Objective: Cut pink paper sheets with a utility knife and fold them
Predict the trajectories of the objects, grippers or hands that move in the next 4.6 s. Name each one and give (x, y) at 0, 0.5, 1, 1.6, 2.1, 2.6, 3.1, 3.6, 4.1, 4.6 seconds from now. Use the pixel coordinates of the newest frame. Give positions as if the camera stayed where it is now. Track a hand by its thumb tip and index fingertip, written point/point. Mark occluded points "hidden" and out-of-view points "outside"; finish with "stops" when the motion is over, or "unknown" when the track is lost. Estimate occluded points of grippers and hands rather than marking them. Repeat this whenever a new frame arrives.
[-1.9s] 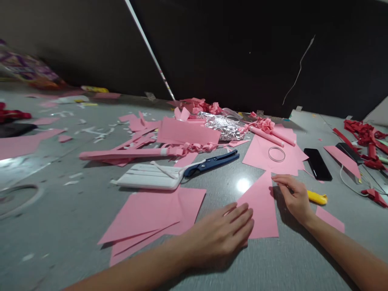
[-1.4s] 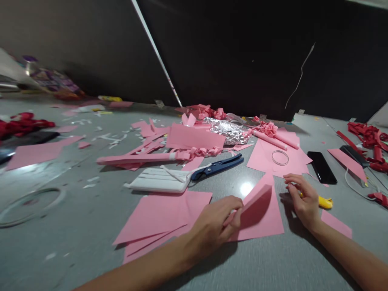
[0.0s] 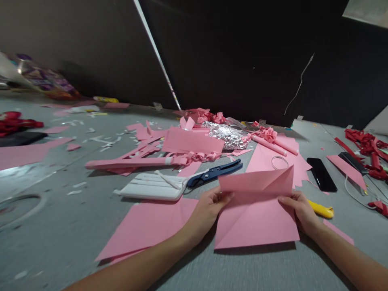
creased pink paper sheet: (256, 206) (257, 211) (256, 207) (259, 221) (260, 235) (261, 224) (260, 235) stops
left hand: (238, 192)/(239, 191) (236, 191)/(236, 190) (229, 192)/(232, 192) (231, 194)/(237, 202) (243, 207)/(243, 199) (242, 194)/(239, 188) (246, 204)/(240, 199) (244, 200)/(243, 208) (243, 197)/(245, 207) (247, 200)/(248, 212)
right hand: (277, 198)/(275, 201) (279, 197)/(276, 195) (279, 197)/(273, 192) (288, 190)/(278, 209) (267, 241)/(254, 224) (258, 222)/(256, 217) (257, 222)/(258, 225) (256, 227)/(258, 237) (255, 227)/(259, 237) (256, 227)/(260, 230)

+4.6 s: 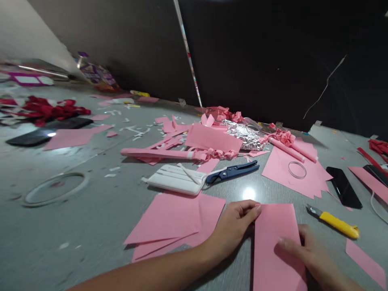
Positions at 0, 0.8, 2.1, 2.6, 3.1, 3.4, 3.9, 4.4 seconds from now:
creased pink paper sheet: (277, 246) (277, 246) (279, 243) (277, 236) (275, 234) (275, 236) (276, 239) (275, 241)
left hand: (267, 205)/(266, 218) (273, 211)/(271, 217) (267, 212)/(261, 220) (269, 210)/(265, 223) (269, 216)/(270, 210) (265, 214)/(269, 215) stops
right hand: (276, 236)/(276, 238) (278, 224)/(273, 238) (279, 232)/(275, 241) (278, 228)/(273, 237) (278, 226)/(277, 229) (274, 227)/(273, 240) stops

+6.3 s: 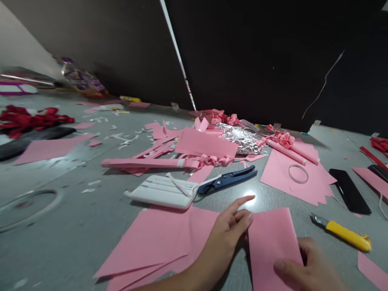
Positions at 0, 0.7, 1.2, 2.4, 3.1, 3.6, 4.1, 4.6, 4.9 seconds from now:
creased pink paper sheet: (274, 249) (280, 256) (279, 257) (265, 252) (262, 255) (261, 254) (258, 251) (250, 241) (244, 230)
left hand: (257, 211)/(257, 199) (273, 235)/(279, 231) (271, 236)/(278, 226) (259, 223)/(260, 215) (254, 222)/(252, 214) (251, 223)/(247, 213) unknown
right hand: (277, 259)/(277, 257) (279, 249)/(270, 250) (277, 247)/(270, 249) (271, 247)/(263, 255) (278, 244)/(281, 269) (277, 250)/(287, 276) (274, 253)/(284, 278) (268, 261)/(278, 284) (264, 261)/(268, 290)

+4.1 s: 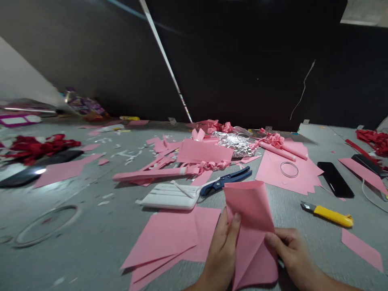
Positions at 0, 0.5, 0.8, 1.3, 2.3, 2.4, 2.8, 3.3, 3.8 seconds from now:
creased pink paper sheet: (253, 234) (246, 228) (241, 220) (242, 222) (257, 237) (258, 238) (260, 240) (263, 242) (264, 242)
right hand: (264, 232)/(277, 255) (260, 239)/(272, 261) (258, 240)/(265, 267) (258, 240)/(262, 271) (269, 230)/(280, 256) (270, 227)/(283, 254) (271, 227)/(281, 252) (275, 222)/(278, 250) (276, 225)/(276, 251)

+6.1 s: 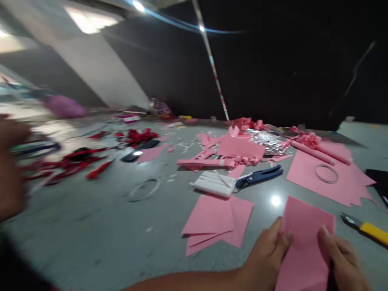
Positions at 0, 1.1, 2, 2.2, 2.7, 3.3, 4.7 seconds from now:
creased pink paper sheet: (305, 245) (306, 250) (303, 247) (301, 245) (293, 252) (273, 237) (295, 209)
left hand: (297, 229)/(304, 229) (298, 230)/(300, 227) (294, 227)/(302, 230) (289, 225)/(295, 228) (287, 197)/(289, 194) (267, 184)/(264, 200) (306, 228)/(292, 229)
right hand: (315, 230)/(313, 254) (329, 215)/(327, 240) (319, 230)/(314, 255) (316, 233)/(312, 259) (304, 240)/(306, 269) (301, 245)/(317, 279) (299, 250)/(302, 204)

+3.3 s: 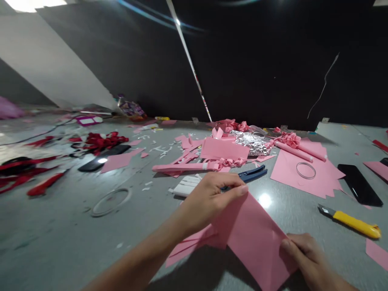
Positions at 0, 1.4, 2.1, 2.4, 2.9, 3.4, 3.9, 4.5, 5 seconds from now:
creased pink paper sheet: (255, 234) (276, 205) (278, 205) (296, 205) (280, 203) (282, 216) (265, 219) (282, 220) (283, 210)
left hand: (248, 185)/(246, 200) (284, 222)/(273, 224) (283, 226)/(279, 230) (276, 216)/(274, 221) (257, 189)/(253, 184) (256, 188)/(252, 192) (266, 204)/(255, 180) (269, 216)/(263, 182) (261, 192)/(262, 189)
right hand: (280, 238)/(296, 266) (279, 243)/(283, 200) (294, 275)/(279, 197) (292, 223)/(286, 222) (298, 203)/(294, 203) (312, 196)/(301, 208) (298, 205)/(291, 194) (292, 210)/(293, 218) (300, 201)/(298, 199)

